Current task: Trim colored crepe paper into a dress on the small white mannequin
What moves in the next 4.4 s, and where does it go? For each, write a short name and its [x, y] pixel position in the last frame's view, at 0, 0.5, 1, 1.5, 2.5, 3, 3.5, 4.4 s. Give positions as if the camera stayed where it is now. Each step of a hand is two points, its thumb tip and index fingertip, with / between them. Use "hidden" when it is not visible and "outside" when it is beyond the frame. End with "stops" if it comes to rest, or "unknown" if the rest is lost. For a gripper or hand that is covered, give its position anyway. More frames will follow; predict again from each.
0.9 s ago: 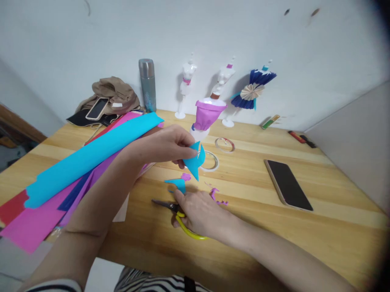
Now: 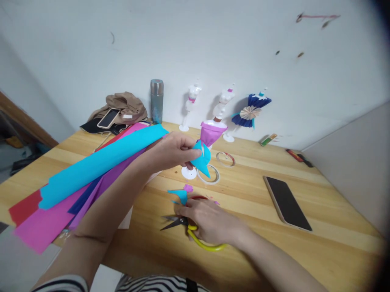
scissors with red and yellow handles: [188, 225] [175, 223] [184, 225] stops
small turquoise crepe paper piece: [202, 158] [205, 161] [208, 175] [208, 174] [210, 172] [210, 176] [216, 175] [195, 158]
left hand: [197, 155]/[198, 165] [202, 158]/[201, 167] [207, 171]/[200, 180] [212, 176]/[201, 178] [211, 174]/[204, 177] [212, 178]/[204, 179] [211, 177]/[208, 181] [206, 166]/[197, 169]
right hand: [192, 226]/[176, 217] [189, 241]/[171, 217] [214, 175]/[213, 167] unknown

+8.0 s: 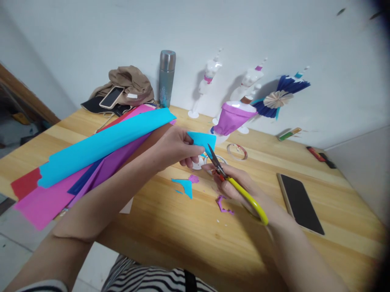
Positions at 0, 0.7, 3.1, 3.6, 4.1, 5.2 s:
left hand: [201, 152]/[200, 159] [200, 149]/[199, 158] [196, 142]/[195, 154] stops

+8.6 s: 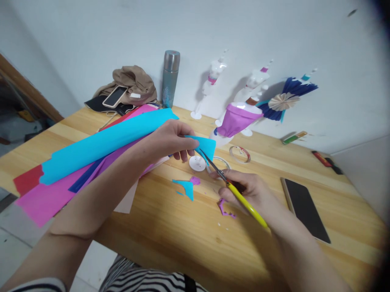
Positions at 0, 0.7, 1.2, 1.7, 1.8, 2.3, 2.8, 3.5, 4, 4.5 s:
scissors with red and yellow handles: [230, 186] [232, 187] [235, 186] [240, 186] [241, 186] [238, 186] [231, 185] stops
small turquoise crepe paper piece: [205, 147] [206, 146] [204, 142] [206, 133] [208, 132] [213, 135] [215, 139] [219, 148] stops
left hand: [196, 146]/[194, 152] [198, 148]/[198, 151] [197, 150]/[197, 152] [204, 142]/[193, 146] [210, 143]/[194, 147] [215, 144]/[205, 152] [225, 153]/[206, 158] [225, 164]/[215, 166] [220, 160]/[214, 166] [224, 160]/[215, 165]
right hand: [211, 192]/[220, 194] [213, 191]/[211, 191] unknown

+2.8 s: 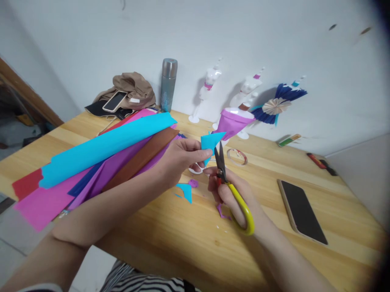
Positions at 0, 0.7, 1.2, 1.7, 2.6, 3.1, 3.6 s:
small turquoise crepe paper piece: [210, 143] [215, 151] [215, 152] [214, 153] stops
left hand: [220, 155]/[203, 161] [221, 166]/[212, 169] [217, 162]/[211, 169] [219, 162]/[212, 167] [214, 156]/[207, 158] stops
right hand: [213, 182]/[203, 176] [207, 176]/[214, 177] [209, 180]/[207, 176] [207, 180]/[211, 181] [207, 179]/[202, 173] [207, 181]/[205, 178] [206, 181]/[208, 182]

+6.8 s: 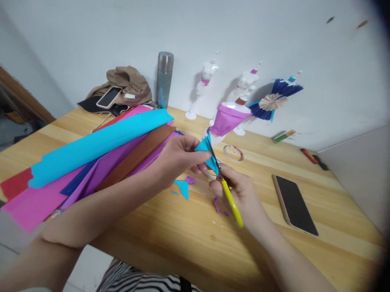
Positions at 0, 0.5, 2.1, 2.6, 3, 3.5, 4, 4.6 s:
scissors with red and yellow handles: [224, 182] [224, 182] [224, 182] [226, 181] [229, 180] [218, 194] [263, 160] [314, 154]
small turquoise crepe paper piece: [208, 152] [209, 154] [211, 157] [211, 156] [191, 129] [191, 132] [210, 171] [235, 165]
left hand: [213, 156]/[209, 160] [210, 153]/[202, 157] [212, 156]/[205, 161] [211, 156]/[205, 161] [190, 126]/[187, 131] [194, 132]/[188, 134] [210, 173]/[200, 173] unknown

